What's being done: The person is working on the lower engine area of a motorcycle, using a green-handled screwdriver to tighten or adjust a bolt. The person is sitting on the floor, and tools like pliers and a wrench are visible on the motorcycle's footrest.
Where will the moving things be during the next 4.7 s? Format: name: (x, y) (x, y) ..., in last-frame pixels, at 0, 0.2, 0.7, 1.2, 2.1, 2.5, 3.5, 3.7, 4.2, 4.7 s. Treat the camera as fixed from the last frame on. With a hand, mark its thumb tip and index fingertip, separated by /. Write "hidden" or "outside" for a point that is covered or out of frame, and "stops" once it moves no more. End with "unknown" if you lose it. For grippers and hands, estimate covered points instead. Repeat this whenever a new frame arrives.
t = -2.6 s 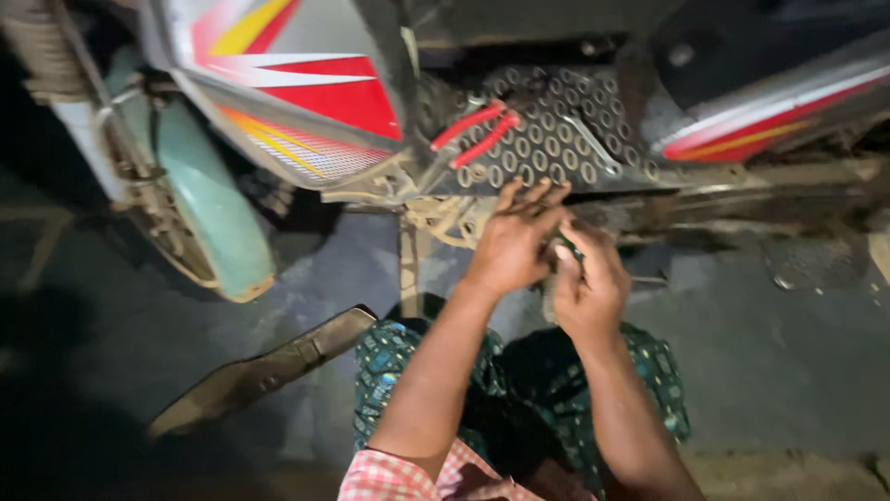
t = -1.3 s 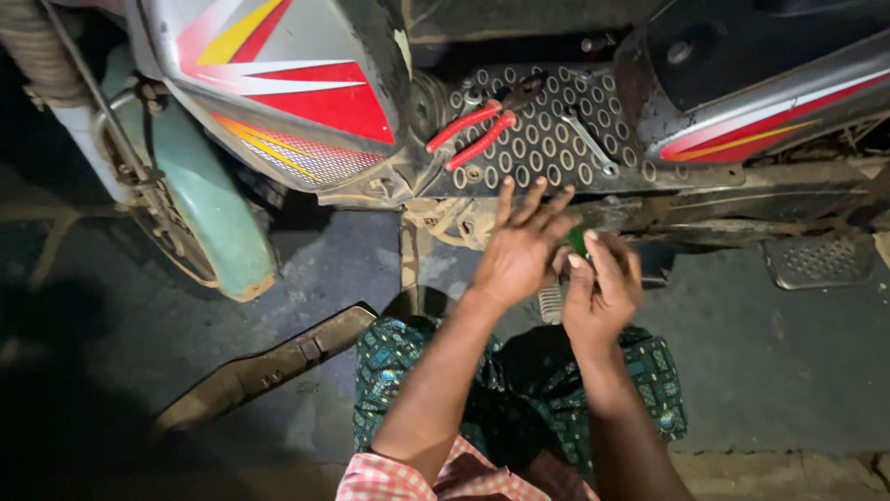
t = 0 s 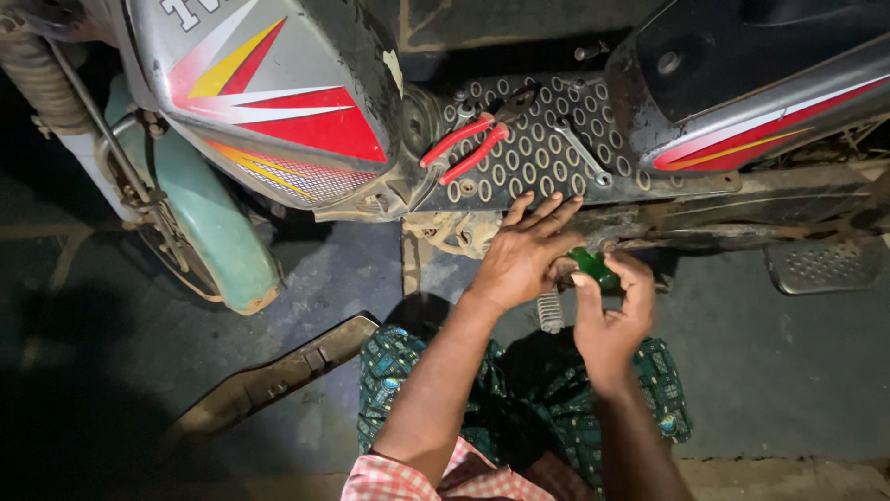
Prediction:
green-handled screwdriver: (591, 266) (586, 264) (573, 271) (567, 262) (564, 262) (565, 258) hidden hidden hidden hidden
left hand: (556, 271)/(574, 243) (564, 266)/(578, 242) (560, 271)/(567, 245) (570, 263)/(573, 223) (566, 261)/(580, 219) (571, 266)/(572, 217) (566, 246)/(565, 224) (568, 248)/(565, 228) (570, 255)/(572, 224) (572, 265)/(582, 234)
right hand: (581, 275)/(606, 260) (590, 287)/(602, 261) (552, 275)/(587, 269) (559, 260)/(567, 248) (560, 258)/(577, 241) (560, 253)/(566, 237) (556, 244)/(563, 230) (553, 243)/(567, 234) (575, 256)/(571, 233) (559, 274)/(582, 255)

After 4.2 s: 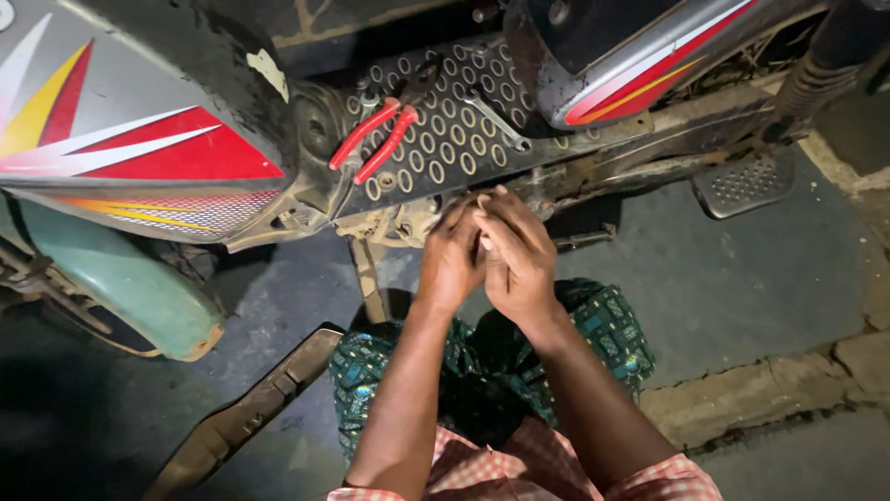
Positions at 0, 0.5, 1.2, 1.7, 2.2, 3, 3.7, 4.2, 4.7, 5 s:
green-handled screwdriver: hidden hidden (501, 254) (484, 245) (503, 218) (477, 211) (486, 204) (478, 215) (470, 207) (472, 218)
left hand: (493, 233)/(487, 201) (499, 242)/(502, 208) (503, 252)/(508, 216) (488, 218)/(489, 172) (479, 229)/(483, 184) (485, 214)/(480, 173) (484, 221)/(482, 185) (484, 223)/(483, 182) (486, 224)/(476, 171) (482, 227)/(480, 182)
right hand: (487, 236)/(480, 213) (479, 257)/(495, 234) (497, 265)/(503, 233) (447, 240)/(480, 227) (458, 199)/(499, 203) (491, 220)/(483, 197) (486, 210)/(487, 200) (497, 222)/(488, 200) (474, 210)/(482, 203) (473, 217)/(485, 216)

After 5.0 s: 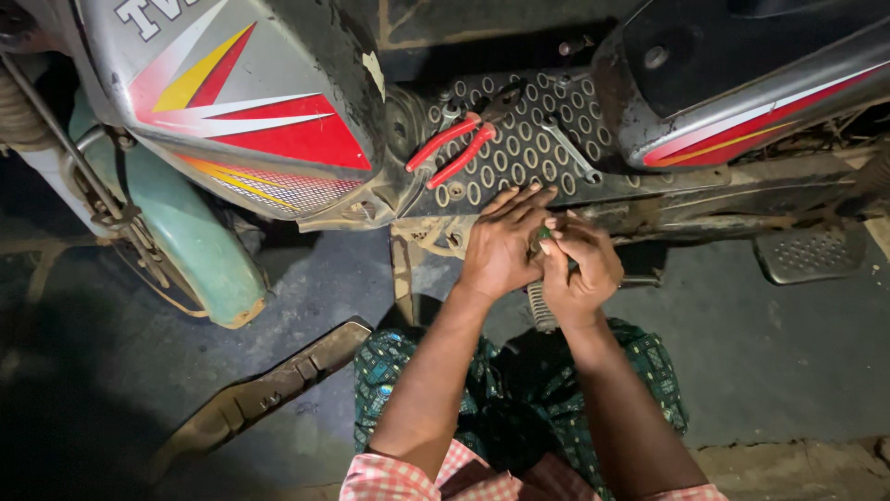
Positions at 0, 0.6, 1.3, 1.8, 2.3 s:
right hand: (544, 233)/(557, 234) (565, 261)/(564, 219) (549, 189)/(536, 173) (563, 225)/(546, 206) (526, 239)/(551, 215)

